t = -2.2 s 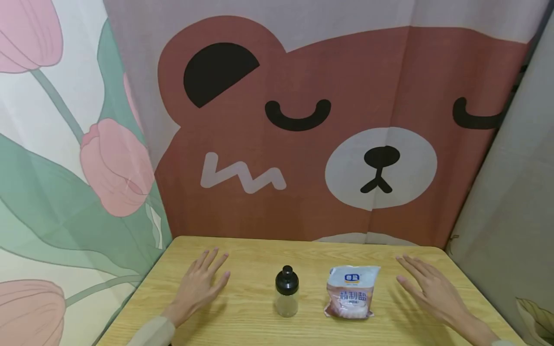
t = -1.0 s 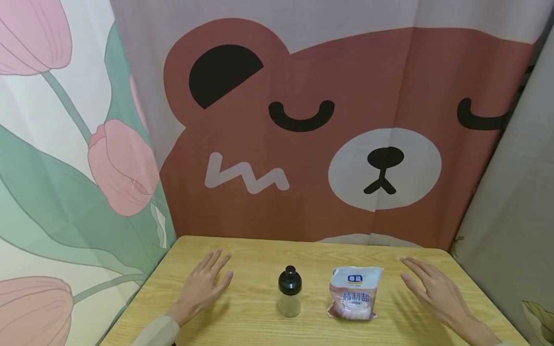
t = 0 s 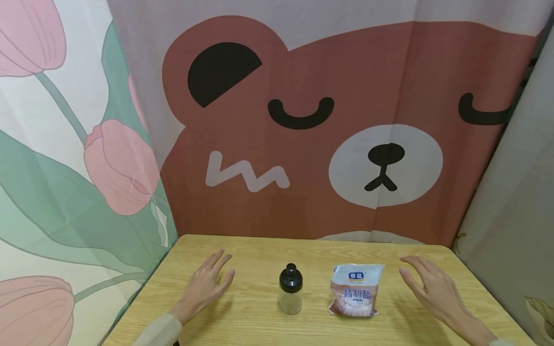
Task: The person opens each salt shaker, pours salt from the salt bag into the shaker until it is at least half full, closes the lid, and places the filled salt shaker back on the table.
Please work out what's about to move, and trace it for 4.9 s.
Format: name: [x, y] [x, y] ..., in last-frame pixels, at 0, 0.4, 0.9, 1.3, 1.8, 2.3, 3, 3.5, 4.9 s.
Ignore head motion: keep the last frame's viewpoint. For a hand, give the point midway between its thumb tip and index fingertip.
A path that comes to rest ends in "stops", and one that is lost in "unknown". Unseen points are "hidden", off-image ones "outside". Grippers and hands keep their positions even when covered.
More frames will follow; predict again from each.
left hand: [234, 265] [234, 265] [235, 265] [238, 266] [238, 267] [238, 269] [239, 268] [239, 268] [250, 274]
right hand: [404, 267] [404, 268] [400, 270] [397, 274] [389, 275] [382, 276] [376, 281] [371, 286] [356, 290]

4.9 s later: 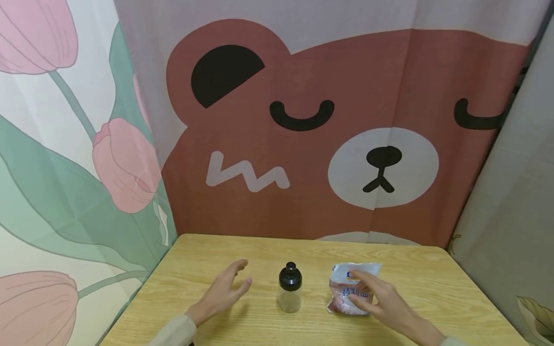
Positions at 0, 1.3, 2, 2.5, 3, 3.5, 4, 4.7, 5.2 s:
left hand: [250, 272] [257, 275] [260, 276] [265, 277] [268, 281] [273, 282] [278, 284] [283, 284] [286, 283]
right hand: [354, 287] [334, 288] [325, 290] [318, 289] [312, 284] [307, 282] [301, 280] [296, 278] [294, 277]

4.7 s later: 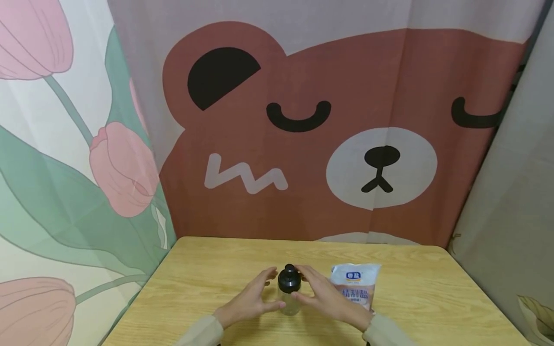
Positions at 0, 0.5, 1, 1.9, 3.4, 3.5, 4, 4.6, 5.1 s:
left hand: [282, 286] [285, 285] [291, 288] [294, 288] stops

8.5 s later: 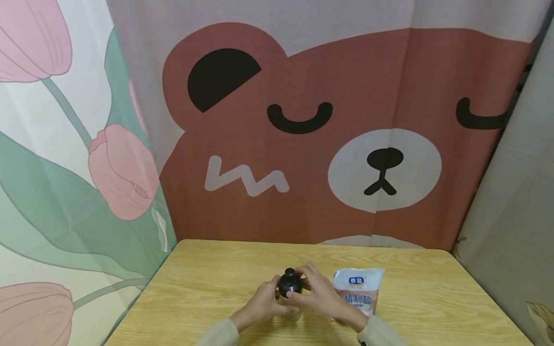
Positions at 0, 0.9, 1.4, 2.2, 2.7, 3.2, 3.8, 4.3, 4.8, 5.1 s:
black salt shaker lid: [290, 283] [290, 283] [290, 283] [290, 280] [293, 276] [295, 276] [298, 274] [298, 278] [301, 280] [304, 280]
right hand: [292, 285] [292, 282] [293, 284] [292, 282] [295, 276] [297, 276] [299, 274] [300, 277] [301, 280] [305, 281]

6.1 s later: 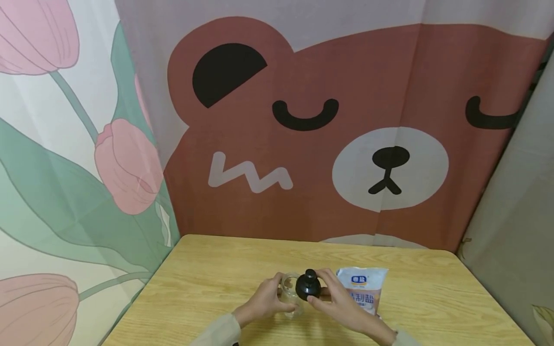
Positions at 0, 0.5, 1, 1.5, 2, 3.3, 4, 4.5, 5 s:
black salt shaker lid: [308, 284] [310, 291] [311, 301] [314, 312] [315, 318] [314, 331] [315, 334] stops
right hand: [311, 285] [311, 291] [315, 301] [317, 312] [318, 320] [317, 332] stops

